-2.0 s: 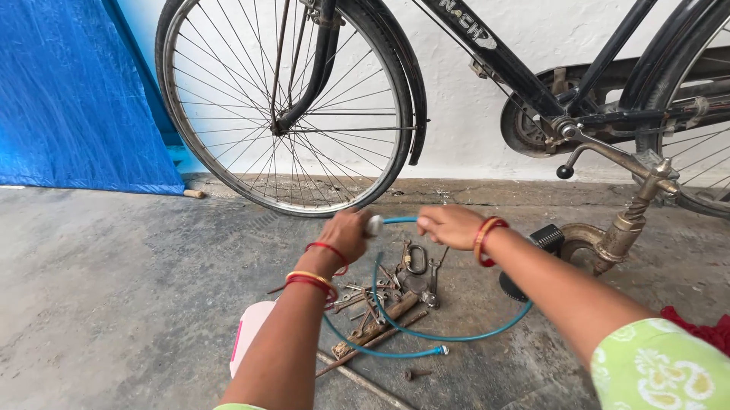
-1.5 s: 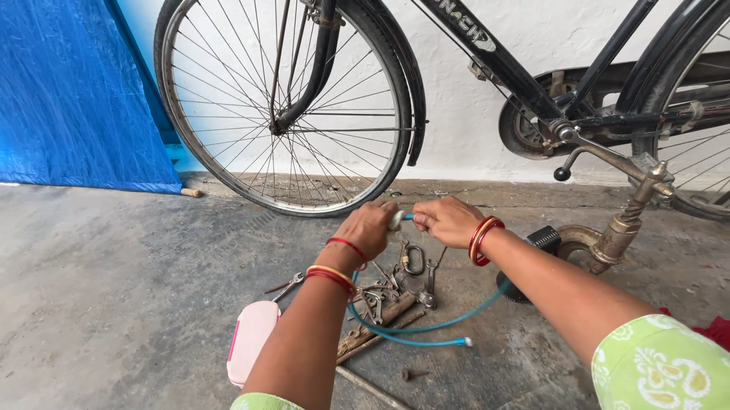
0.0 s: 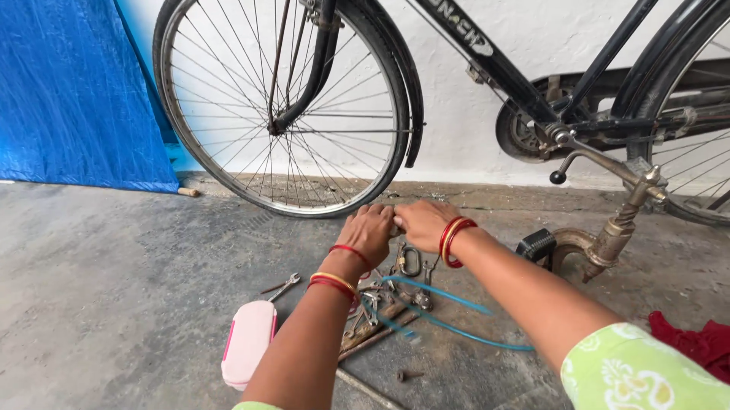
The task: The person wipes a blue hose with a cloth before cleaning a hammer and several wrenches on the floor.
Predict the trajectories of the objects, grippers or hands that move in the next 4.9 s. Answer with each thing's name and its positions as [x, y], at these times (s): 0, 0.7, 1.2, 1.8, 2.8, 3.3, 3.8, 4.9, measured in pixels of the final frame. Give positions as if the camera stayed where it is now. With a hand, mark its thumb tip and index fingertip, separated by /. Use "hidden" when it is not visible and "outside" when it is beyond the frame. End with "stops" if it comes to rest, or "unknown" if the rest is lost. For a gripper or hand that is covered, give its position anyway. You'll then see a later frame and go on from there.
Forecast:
blue hose: [439, 322] [405, 214] [454, 209] [502, 299] [533, 335] [535, 358] [533, 357] [524, 378]
white cloth: [396, 229] [370, 234] [296, 294] [312, 305] [359, 238] [358, 247] [362, 247] hidden
left hand: [382, 232]/[391, 215] [372, 233]/[370, 217] [303, 275]/[298, 270] [321, 280]/[310, 280] [351, 242]/[358, 239] [345, 254]/[351, 245] [347, 252]/[356, 245] [373, 265]/[375, 258]
right hand: [397, 220]/[406, 226] [434, 208]/[427, 214] [466, 211]/[466, 221] [466, 243]/[471, 248] [420, 218]/[426, 233] [416, 227]/[426, 241] [416, 226]/[427, 239] [404, 245]/[419, 258]

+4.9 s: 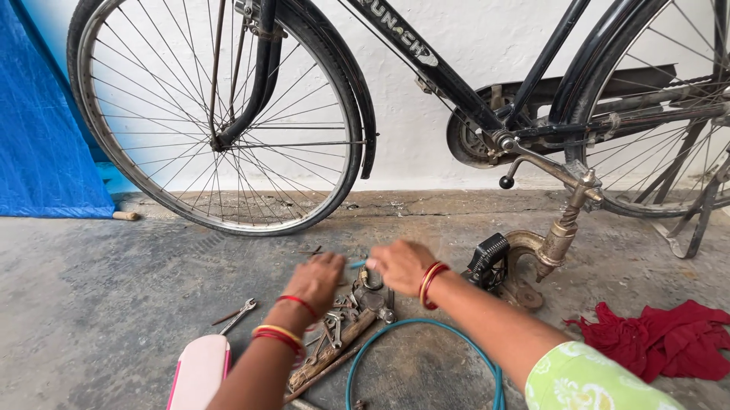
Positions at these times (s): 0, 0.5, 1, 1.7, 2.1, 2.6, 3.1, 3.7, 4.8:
blue hose: [498, 382] [503, 369] [490, 340] [377, 344] [342, 375] [352, 375] [240, 361] [249, 376] [393, 360]
white cloth: hidden [327, 266] [298, 263] [318, 236] [366, 268] [387, 250] [414, 272] [413, 246] [402, 243]
left hand: [340, 282]/[340, 273] [329, 269]/[330, 258] [287, 246]/[291, 241] [288, 224]/[303, 222] [366, 229]/[376, 238] [387, 234]/[395, 249] [421, 251]/[410, 286] [407, 234]/[397, 234] [404, 241]/[389, 238]
right hand: [370, 258]/[386, 270] [382, 249]/[395, 261] [386, 236]/[393, 245] [338, 280]/[341, 276] [361, 213]/[360, 240] [383, 224]/[375, 231] [434, 210]/[424, 214] [414, 202]/[401, 213] [400, 207]/[391, 218]

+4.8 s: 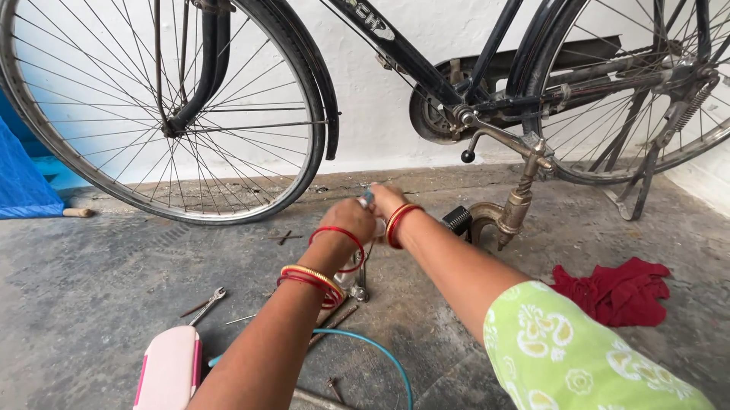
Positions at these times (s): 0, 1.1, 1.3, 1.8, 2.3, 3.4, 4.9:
blue hose: [371, 343] [398, 318] [406, 320] [438, 319] [421, 311] [315, 346] [399, 198]
white cloth: [375, 225] [382, 213] [387, 215] [371, 216] [371, 210] [359, 197] [382, 224]
left hand: [377, 223]/[362, 222] [389, 216]/[382, 227] [391, 206]/[379, 226] [375, 224]/[366, 227] [385, 214]/[363, 211] [363, 194]/[360, 208] [390, 211]/[378, 240]
right hand: [372, 190]/[363, 201] [397, 172]/[391, 174] [410, 168]/[404, 170] [380, 195]/[365, 211] [378, 189]/[373, 189] [364, 183]/[359, 181] [423, 171]/[417, 175]

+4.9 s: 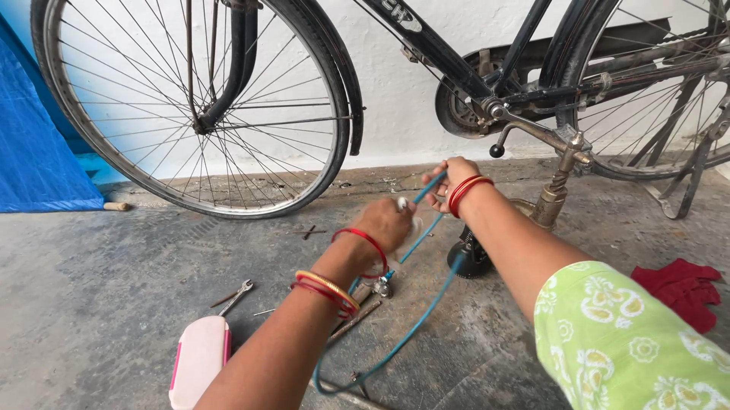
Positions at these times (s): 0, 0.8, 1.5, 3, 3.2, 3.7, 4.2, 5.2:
blue hose: [424, 191] [406, 278] [387, 279] [420, 162] [397, 155] [426, 134] [413, 166] [381, 170]
white cloth: [407, 216] [393, 206] [377, 185] [401, 199] [374, 192] [380, 190] [404, 200] [382, 199]
left hand: [415, 204]/[402, 232] [390, 190]/[381, 195] [388, 183]/[376, 199] [401, 180]/[389, 207] [379, 180]/[370, 205] [374, 181]/[369, 175] [403, 182]/[397, 204] [376, 177]/[377, 201]
right hand: [449, 165]/[442, 168] [400, 173]/[391, 172] [390, 165]/[375, 180] [432, 136]/[430, 138] [419, 134]/[391, 162] [384, 156]/[382, 152] [424, 143]/[419, 142] [388, 152]/[382, 155]

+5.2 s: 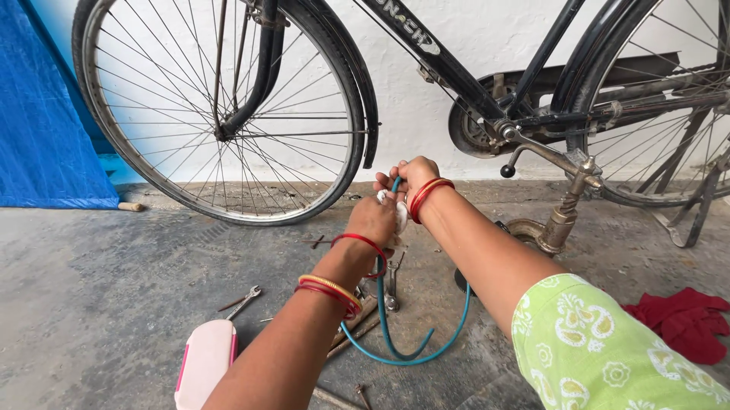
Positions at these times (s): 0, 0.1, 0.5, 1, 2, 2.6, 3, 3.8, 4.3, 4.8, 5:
blue hose: [396, 184] [397, 187] [404, 193] [409, 209] [399, 188] [404, 206] [400, 209] [407, 223] [383, 216] [391, 323] [414, 219]
white cloth: [396, 213] [399, 215] [403, 228] [391, 263] [368, 238] [385, 260] [383, 256] [405, 275] [404, 248] [409, 267] [414, 276]
left hand: [391, 192]/[390, 215] [394, 193]/[392, 218] [399, 208]/[395, 230] [386, 243]/[387, 246] [335, 206]/[353, 226] [389, 225]/[395, 235] [378, 211]/[384, 235] [389, 232]/[393, 261] [401, 219]/[403, 229] [400, 221]/[411, 237] [410, 226]/[411, 254]
right hand: [403, 167]/[397, 169] [404, 167]/[398, 171] [414, 173]/[407, 173] [426, 177]/[419, 183] [382, 210]/[368, 216] [399, 199]/[381, 213] [379, 217]/[374, 224] [421, 202]/[412, 204] [394, 207]/[379, 222] [408, 203]/[404, 205] [423, 196]/[417, 197]

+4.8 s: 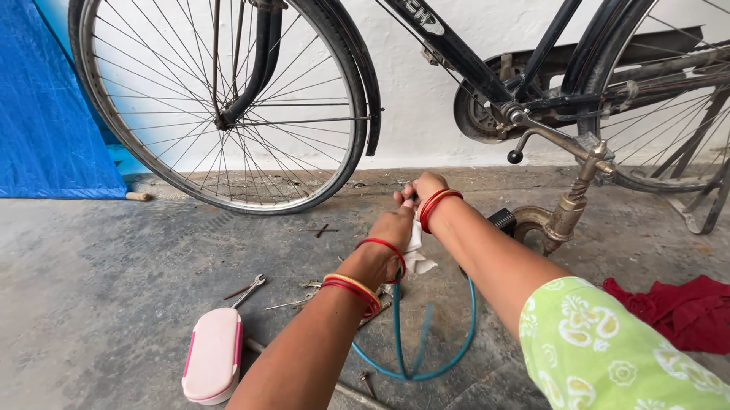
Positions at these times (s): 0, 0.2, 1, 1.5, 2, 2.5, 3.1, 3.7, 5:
blue hose: [397, 302] [420, 200] [406, 289] [441, 189] [437, 184] [417, 186] [445, 204] [407, 185] [406, 176]
white cloth: [415, 247] [419, 256] [425, 239] [433, 246] [427, 247] [412, 219] [454, 255] [420, 225] [423, 225]
left hand: [406, 202]/[416, 218] [415, 206]/[417, 234] [415, 195]/[414, 212] [432, 201]/[429, 234] [421, 201]/[422, 235] [393, 179]/[414, 210] [434, 207]/[436, 239] [401, 189]/[402, 217] [406, 181]/[415, 212]
right hand: [415, 185]/[410, 187] [430, 178]/[423, 179] [420, 173]/[415, 174] [450, 163]/[449, 158] [456, 159]/[445, 167] [410, 197]/[400, 200] [456, 161]/[455, 165] [413, 174]/[409, 177] [413, 170]/[406, 173]

